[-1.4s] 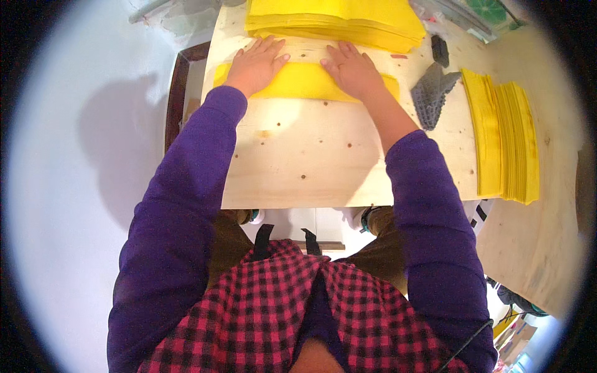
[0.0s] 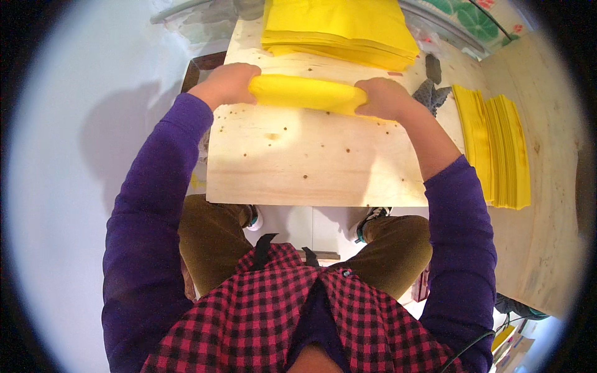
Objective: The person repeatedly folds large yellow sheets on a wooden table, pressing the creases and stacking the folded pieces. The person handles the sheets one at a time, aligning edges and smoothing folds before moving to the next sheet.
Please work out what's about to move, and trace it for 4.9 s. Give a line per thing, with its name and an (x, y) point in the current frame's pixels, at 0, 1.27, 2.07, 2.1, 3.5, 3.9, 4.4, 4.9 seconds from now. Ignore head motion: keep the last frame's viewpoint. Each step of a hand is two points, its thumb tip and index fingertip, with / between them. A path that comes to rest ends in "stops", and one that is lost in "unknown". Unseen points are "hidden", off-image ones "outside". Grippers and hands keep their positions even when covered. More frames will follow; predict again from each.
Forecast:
bundle of yellow fabric sheets: (308, 94) (310, 93) (311, 118) (310, 118) (311, 120) (309, 137) (308, 135) (312, 133)
left hand: (252, 99)/(255, 73) (254, 111)/(260, 91) (255, 162)/(252, 128) (256, 161)/(250, 128) (260, 149)/(272, 125) (268, 186)/(271, 158) (272, 177)/(276, 148) (309, 164)/(318, 139)
right hand: (361, 110)/(361, 92) (361, 118)/(357, 97) (355, 168)/(360, 142) (356, 168)/(361, 141) (357, 158)/(359, 154) (348, 197)/(351, 171) (340, 187)/(349, 153) (339, 170)/(345, 141)

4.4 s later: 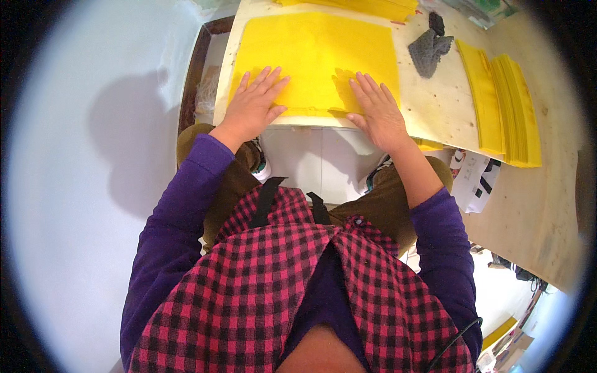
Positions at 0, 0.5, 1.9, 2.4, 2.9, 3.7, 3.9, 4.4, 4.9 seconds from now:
left hand: (279, 106)/(284, 78) (316, 91)/(324, 70) (250, 55)/(254, 50) (248, 68)/(252, 62) (245, 63)/(247, 58) (252, 67)/(254, 63) (252, 69)/(254, 67) (250, 68)/(255, 63) (248, 63)/(256, 48)
right hand: (347, 115)/(355, 82) (346, 96)/(351, 72) (381, 53)/(380, 46) (383, 68)/(382, 60) (379, 61)/(380, 54) (387, 66)/(389, 62) (383, 69)/(384, 65) (383, 71)/(383, 67) (413, 72)/(413, 69)

